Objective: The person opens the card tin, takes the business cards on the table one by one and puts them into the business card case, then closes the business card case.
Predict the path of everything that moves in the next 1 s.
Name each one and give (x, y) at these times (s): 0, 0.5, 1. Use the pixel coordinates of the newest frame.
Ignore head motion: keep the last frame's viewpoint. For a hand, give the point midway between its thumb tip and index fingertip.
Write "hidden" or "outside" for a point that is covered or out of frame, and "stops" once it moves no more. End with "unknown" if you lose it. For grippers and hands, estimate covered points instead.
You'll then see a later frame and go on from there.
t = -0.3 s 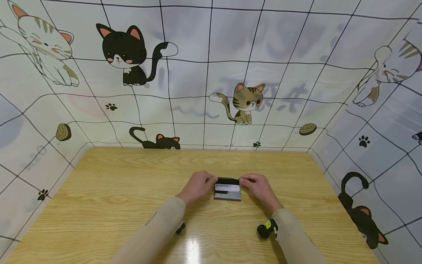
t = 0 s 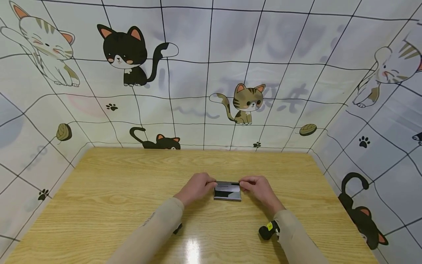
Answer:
left hand: (219, 185) (219, 193) (217, 196)

